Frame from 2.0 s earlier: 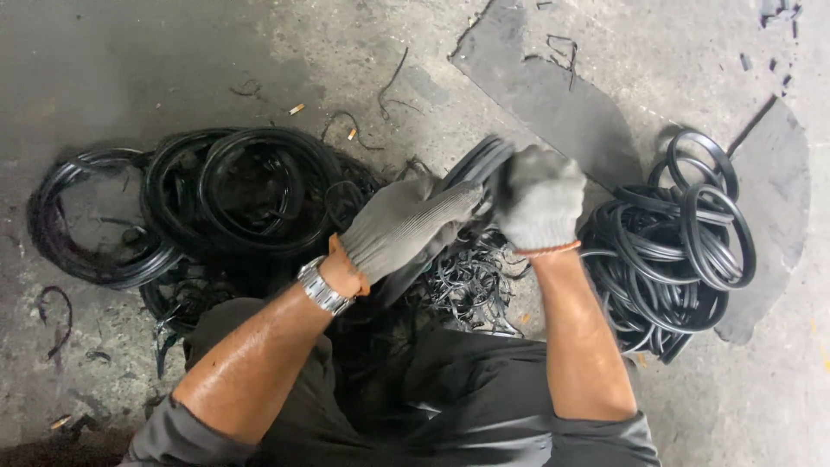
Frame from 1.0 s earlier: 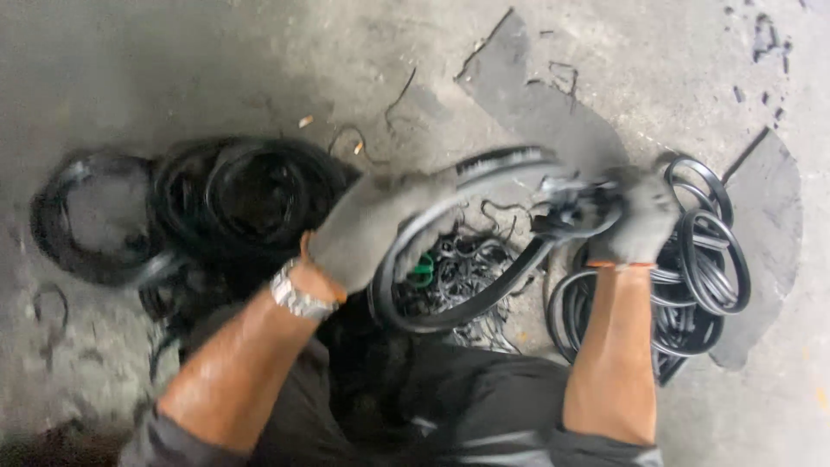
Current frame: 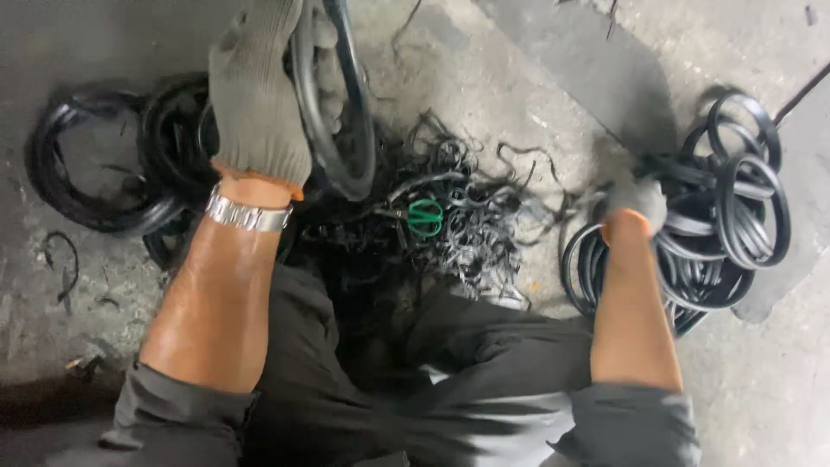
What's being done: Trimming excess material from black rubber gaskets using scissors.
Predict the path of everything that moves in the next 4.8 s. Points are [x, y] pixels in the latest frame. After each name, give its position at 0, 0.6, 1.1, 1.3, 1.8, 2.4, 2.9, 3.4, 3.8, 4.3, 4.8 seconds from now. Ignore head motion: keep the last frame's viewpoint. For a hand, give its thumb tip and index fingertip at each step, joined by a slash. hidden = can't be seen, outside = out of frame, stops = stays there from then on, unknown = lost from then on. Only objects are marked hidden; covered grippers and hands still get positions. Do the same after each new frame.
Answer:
large black rubber gasket: [332, 84] [376, 80] [394, 70] [406, 70] [470, 126] [471, 166] [451, 161] [475, 183] [454, 170] [461, 117] [369, 108]
green-handled scissors: [410, 215] [404, 197] [462, 200] [490, 202] [646, 46] hidden hidden hidden hidden hidden hidden
left hand: outside/[319, 36] outside/[397, 49] outside/[418, 61] [416, 27]/[432, 77] [475, 160]/[451, 140] [448, 155]/[476, 122] [450, 124]/[461, 46] [467, 174]/[443, 141] [483, 114]/[478, 162] [446, 59]/[428, 14] [360, 43]/[400, 33]
right hand: [615, 189]/[628, 187] [417, 217]/[421, 216] [450, 221]/[453, 214] [506, 207]/[510, 202] [564, 128]/[578, 133] [503, 186]/[510, 160] [503, 196]/[521, 182] [531, 196]/[540, 182] [550, 152]/[571, 138] [548, 150]/[570, 132] [482, 194]/[492, 164]

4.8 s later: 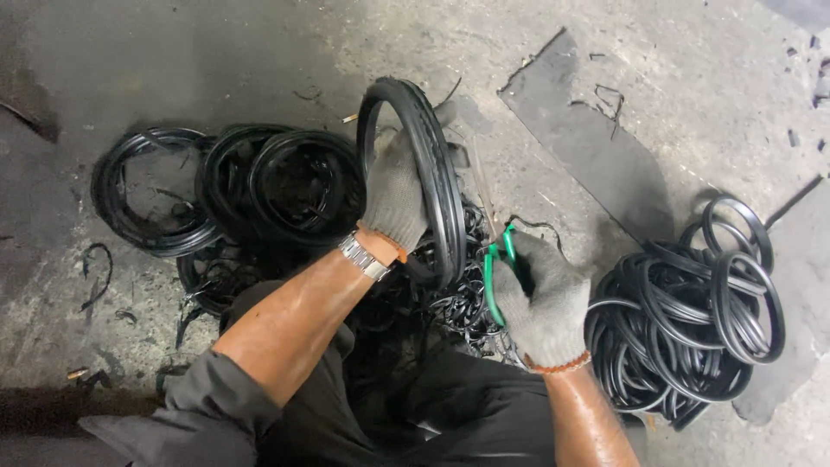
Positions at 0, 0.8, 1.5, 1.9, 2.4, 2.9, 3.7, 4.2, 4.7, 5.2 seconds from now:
large black rubber gasket: [412, 179] [400, 178] [386, 222] [422, 228] [420, 235] [412, 242] [397, 234] [413, 238] [442, 250] [440, 272]
green-handled scissors: [495, 240] [488, 300] [475, 343] [472, 346] [482, 352] [478, 357] [462, 334] [481, 310] [532, 325] [486, 332]
left hand: [414, 130]/[447, 127] [394, 142]/[428, 152] [382, 157]/[436, 132] [429, 192]/[468, 197] [435, 200]/[475, 210] [424, 207]/[464, 219] [412, 207]/[449, 188] [443, 234]/[473, 252] [453, 236]/[493, 223] [417, 205]/[475, 203]
right hand: [501, 263]/[511, 238] [481, 331]/[500, 305] [474, 372]/[487, 347] [463, 383]/[488, 357] [469, 380]/[501, 361] [471, 386]/[494, 365] [452, 360]/[475, 350] [479, 337]/[497, 324] [495, 355]/[513, 330] [459, 367]/[478, 343]

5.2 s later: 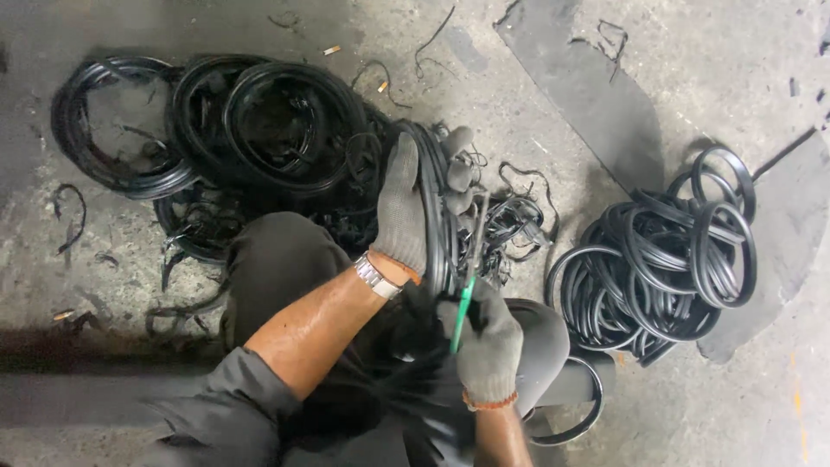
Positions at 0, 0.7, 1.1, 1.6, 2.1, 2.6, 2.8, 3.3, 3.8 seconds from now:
large black rubber gasket: [425, 210] [392, 183] [386, 183] [389, 185] [400, 179] [408, 194] [409, 197] [422, 207] [404, 192]
green-handled scissors: [472, 272] [450, 316] [448, 302] [452, 286] [460, 256] [565, 245] [578, 255] [478, 275] [476, 308]
left hand: [400, 136]/[465, 133] [380, 137]/[441, 129] [377, 134]/[436, 118] [392, 141]/[445, 129] [420, 156]/[470, 148] [414, 160]/[479, 160] [413, 163]/[481, 164] [391, 154]/[473, 153] [382, 143]/[463, 140]
right hand: [444, 307]/[465, 283] [437, 342]/[469, 326] [439, 335]/[455, 323] [437, 319]/[467, 303] [450, 287]/[479, 269] [564, 261]/[544, 253] [550, 269]/[543, 261] [446, 307]/[464, 294] [469, 336]/[486, 318]

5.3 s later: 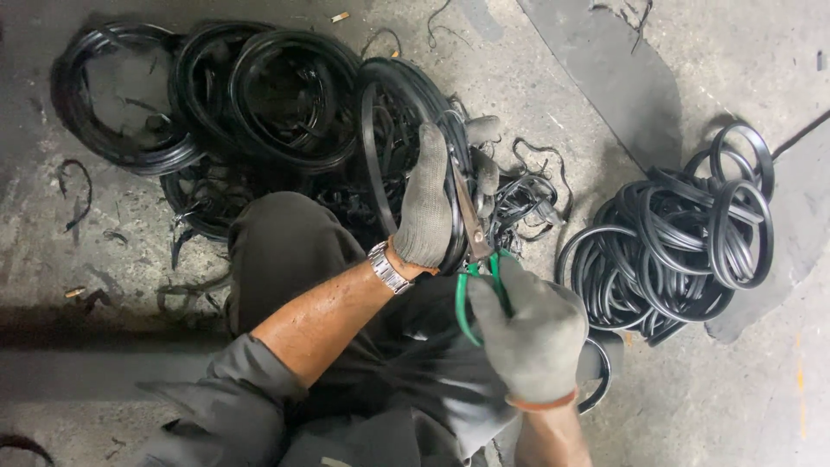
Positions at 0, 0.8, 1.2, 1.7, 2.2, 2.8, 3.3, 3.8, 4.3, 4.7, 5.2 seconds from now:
large black rubber gasket: [415, 162] [417, 172] [411, 161] [407, 159] [413, 160] [433, 169] [432, 171] [444, 182] [418, 186] [403, 152] [403, 158]
green-handled scissors: [477, 244] [537, 313] [472, 283] [471, 277] [475, 257] [552, 223] [583, 286] [511, 239] [490, 271] [468, 292] [464, 287]
left hand: [425, 130]/[497, 130] [416, 121]/[487, 129] [412, 121]/[483, 125] [409, 118]/[474, 119] [431, 130]/[476, 136] [445, 139]/[509, 148] [430, 129]/[476, 154] [453, 151]/[498, 164] [385, 119]/[481, 100] [390, 109]/[463, 101] [398, 115]/[463, 109]
right hand: [474, 277]/[497, 268] [533, 320]/[535, 300] [461, 315]/[491, 296] [455, 306]/[490, 290] [463, 291]/[497, 273] [553, 264]/[530, 250] [584, 286]/[570, 273] [477, 264]/[495, 247] [463, 305]/[479, 283] [463, 322]/[488, 301] [452, 312]/[485, 297]

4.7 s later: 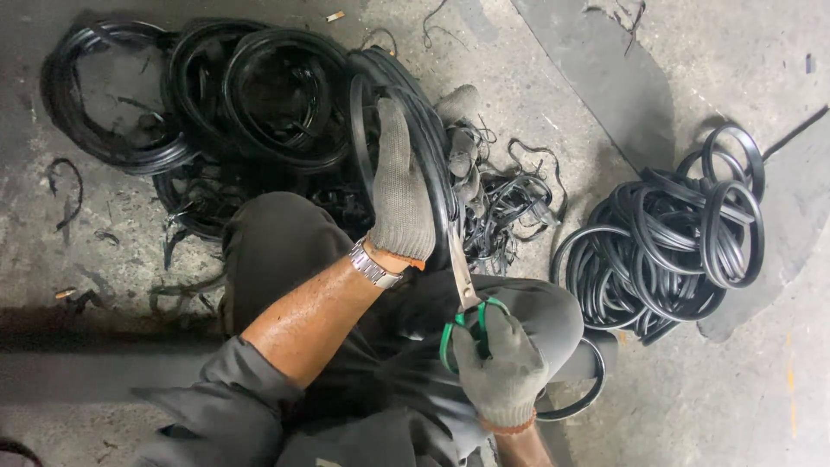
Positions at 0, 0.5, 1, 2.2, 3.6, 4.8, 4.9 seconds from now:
large black rubber gasket: [405, 156] [404, 162] [407, 165] [432, 178] [385, 146] [389, 152] [393, 158]
green-handled scissors: [467, 296] [463, 290] [469, 272] [545, 265] [460, 283] [453, 272] [449, 265]
left hand: [392, 113]/[464, 107] [400, 119]/[464, 115] [404, 122]/[479, 125] [433, 138]/[509, 159] [371, 109]/[454, 97] [383, 113]/[458, 111] [384, 107]/[455, 129]
right hand: [461, 326]/[486, 304] [451, 315]/[483, 300] [457, 301]/[485, 289] [523, 288]/[531, 269] [451, 314]/[477, 298] [439, 300]/[465, 295] [437, 295]/[464, 289]

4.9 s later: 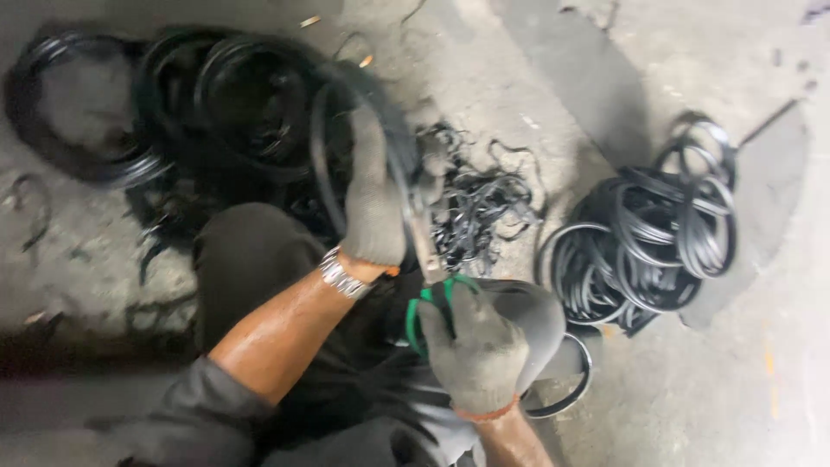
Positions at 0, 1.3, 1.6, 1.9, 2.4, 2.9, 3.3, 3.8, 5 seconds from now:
large black rubber gasket: [368, 166] [393, 182] [398, 179] [417, 182] [430, 188] [380, 183] [378, 180] [371, 177] [385, 181]
green-handled scissors: [432, 270] [596, 252] [675, 261] [690, 294] [477, 245] [459, 297] [435, 311] [429, 303] [458, 248]
left hand: [354, 115]/[430, 134] [391, 148]/[462, 155] [393, 146]/[466, 155] [404, 147]/[470, 162] [421, 163]/[490, 160] [344, 119]/[433, 115] [343, 123]/[423, 115] [329, 114]/[417, 106] [405, 150]/[462, 156]
right hand: [421, 300]/[448, 293] [564, 265]/[567, 257] [644, 266]/[635, 268] [635, 269]/[632, 279] [439, 278]/[465, 262] [440, 324]/[461, 306] [426, 341]/[459, 317] [418, 331]/[449, 320] [464, 279]/[470, 267]

